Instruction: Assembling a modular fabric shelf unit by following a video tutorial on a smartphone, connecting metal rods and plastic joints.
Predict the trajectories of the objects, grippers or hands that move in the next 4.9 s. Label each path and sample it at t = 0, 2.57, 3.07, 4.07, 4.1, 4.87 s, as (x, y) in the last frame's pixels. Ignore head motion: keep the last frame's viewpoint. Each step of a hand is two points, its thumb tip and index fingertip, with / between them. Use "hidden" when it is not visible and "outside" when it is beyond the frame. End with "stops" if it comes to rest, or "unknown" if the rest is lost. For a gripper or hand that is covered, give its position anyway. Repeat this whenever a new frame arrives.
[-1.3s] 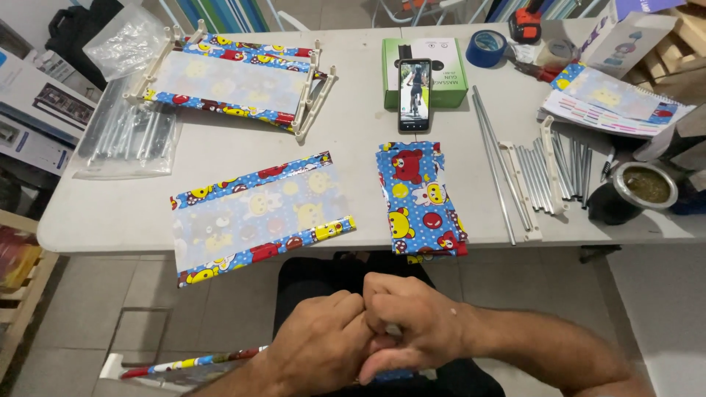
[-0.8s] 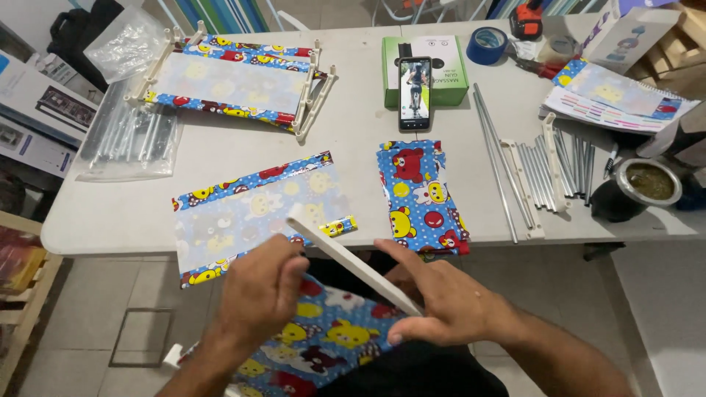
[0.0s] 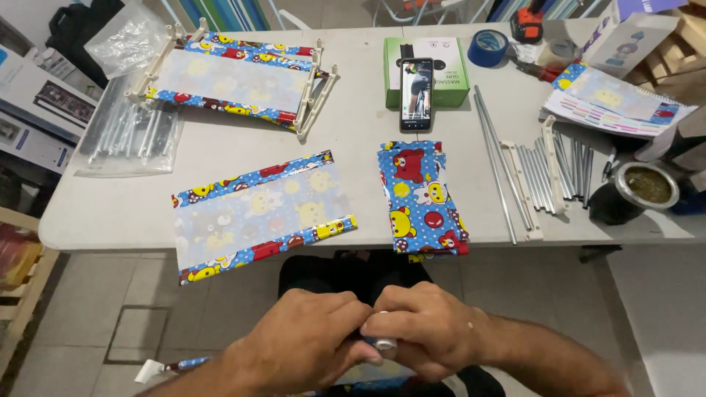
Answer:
cartoon-print fabric panel: (359, 377) (339, 323) (344, 326) (310, 213) (303, 209) (262, 207)
white plastic side bracket: (383, 345) (551, 179) stops
white plastic side bracket: (148, 372) hidden (159, 323) (99, 235) (70, 245) (89, 326)
long metal rod: hidden hidden hidden (186, 302) (172, 307) (268, 256)
long metal rod: hidden (369, 304) (289, 319) (134, 199) (119, 202) (160, 167)
left hand: (379, 360)/(360, 334) (315, 303)/(300, 311) (339, 337)/(325, 300) (129, 269)/(146, 277) (102, 278)/(120, 286) (117, 331)/(139, 332)
right hand: (384, 348)/(366, 326) (416, 98)/(418, 80) (389, 314)/(366, 313) (404, 184)/(403, 182) (396, 179)/(395, 173) (352, 190)/(353, 166)

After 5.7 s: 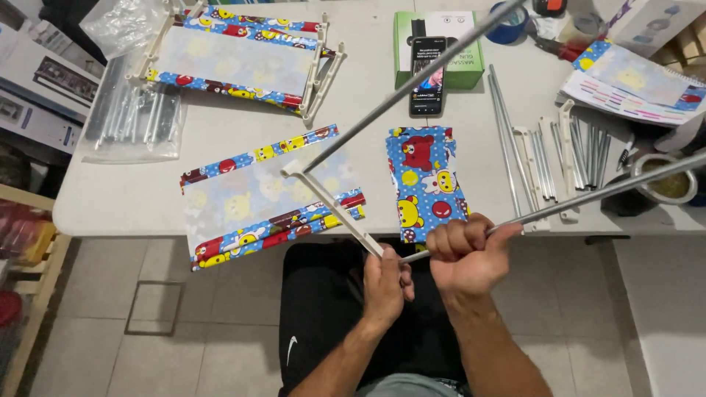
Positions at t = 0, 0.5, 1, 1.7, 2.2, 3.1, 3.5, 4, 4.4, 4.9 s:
white plastic side bracket: (334, 212) (339, 189) (353, 202) (300, 212) (323, 220) (404, 287) (426, 310) (401, 306) (441, 287) (412, 306)
long metal rod: (557, 207) (545, 157) (567, 211) (524, 142) (531, 128) (519, 145) stops
long metal rod: (414, 85) (364, 69) (359, 79) (344, 82) (465, 90) (542, 229) (552, 237) (561, 270) (556, 214) (554, 232)
left hand: (386, 248)/(402, 266) (384, 225)/(396, 238) (389, 233)/(392, 244) (341, 252)/(347, 270) (357, 268)/(359, 288) (377, 241)/(383, 225) (399, 250)/(407, 244) (423, 222)/(439, 235) (419, 247)/(419, 236) (410, 223)/(422, 228)
right hand: (520, 226)/(477, 247) (504, 197)/(458, 205) (595, 213)/(551, 246) (542, 194)/(539, 169) (535, 178)/(537, 163) (519, 241)/(485, 236) (571, 243)/(511, 260) (607, 294)/(535, 279) (612, 211)/(547, 234) (647, 252)/(563, 250)

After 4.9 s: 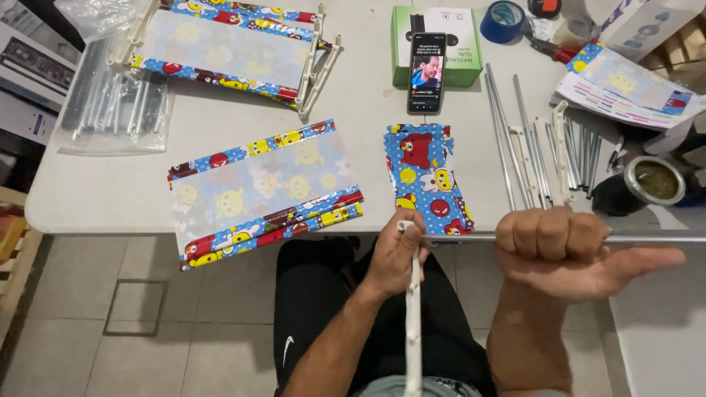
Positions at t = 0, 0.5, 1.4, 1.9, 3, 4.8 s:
white plastic side bracket: (413, 309) (369, 309) (337, 323) (389, 244) (536, 147) (536, 147)
long metal rod: (568, 238) (612, 212) (516, 127) (533, 156) stops
steel thermos with handle: (678, 139) (678, 139) (678, 139) (678, 139) (678, 139) outside
left hand: (414, 226)/(424, 231) (343, 222)/(356, 226) (312, 255)/(324, 257) (365, 226)/(343, 203) (378, 285)/(376, 287) (378, 282)/(377, 286)
right hand: (672, 262)/(577, 256) outside/(657, 217) (525, 179)/(530, 169) (422, 283)/(416, 250) (679, 235)/(688, 238) outside

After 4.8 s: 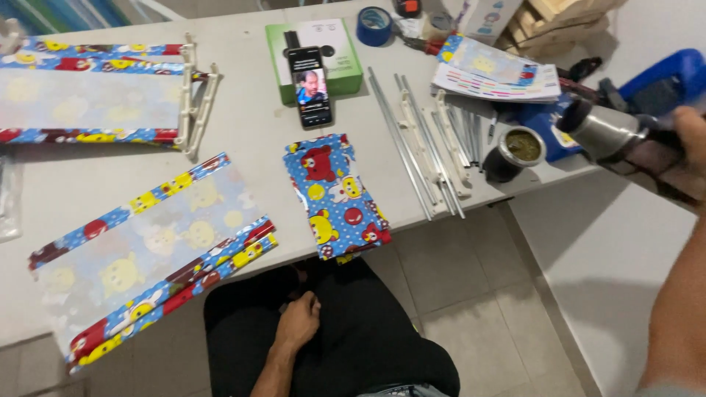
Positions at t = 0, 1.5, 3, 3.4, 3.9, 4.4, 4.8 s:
steel thermos with handle: (634, 149) (646, 158) (554, 118) stops
black mate cup with straw: (514, 153) (514, 153) (514, 153) (514, 153) (518, 157) (516, 156) (509, 167)
left hand: (315, 306)/(316, 310) (273, 283)/(288, 272) (273, 287)/(285, 267) (273, 288)/(292, 270) (276, 286)/(304, 277) (280, 285)/(307, 279) (283, 283)/(309, 279)
right hand: (681, 107)/(690, 113) (648, 115)/(689, 131) (658, 120)/(646, 134) (622, 152)/(627, 153) (496, 168)/(548, 160) (483, 168)/(525, 157) (473, 183)/(517, 158)

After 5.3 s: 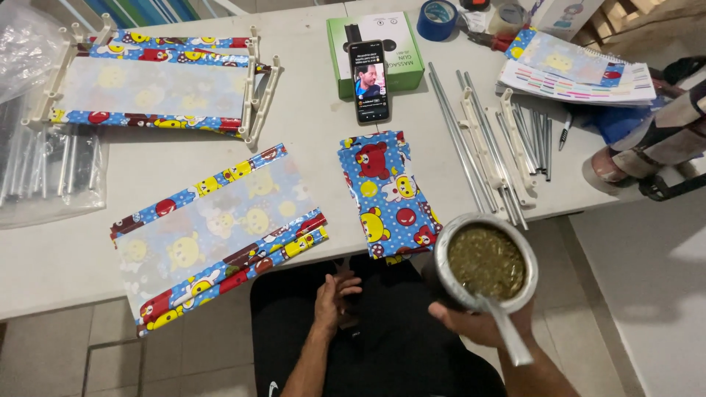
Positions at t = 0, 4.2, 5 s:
black mate cup with straw: (480, 267) hidden (493, 309)

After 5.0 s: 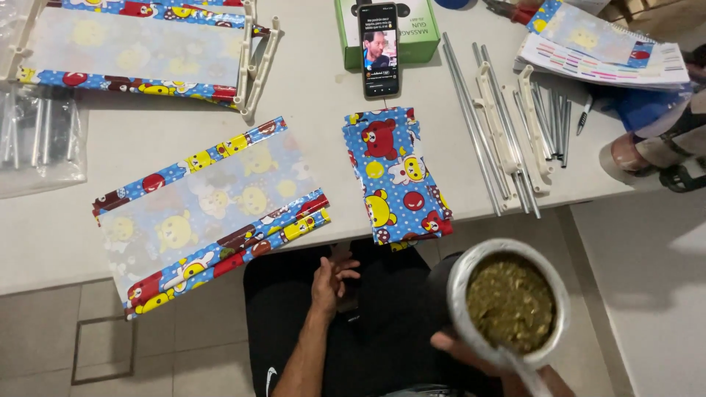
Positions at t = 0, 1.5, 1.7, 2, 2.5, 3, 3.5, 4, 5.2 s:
black mate cup with straw: (502, 303) (621, 162) (604, 161) stops
assembled fabric shelf tier: (132, 50) (132, 50) (132, 50) (132, 50) (132, 50) (132, 50) (129, 30) (144, 37) outside
left hand: (323, 257)/(349, 253) (352, 272)/(357, 268) (375, 308)/(367, 325) unknown
right hand: (459, 348)/(456, 322) (583, 179)/(658, 176) (560, 217)/(609, 207) (455, 175)/(476, 155) (443, 174)/(460, 156) (441, 179)/(451, 169) (441, 179)/(449, 171) (445, 176)/(452, 169) (363, 372)/(374, 372)

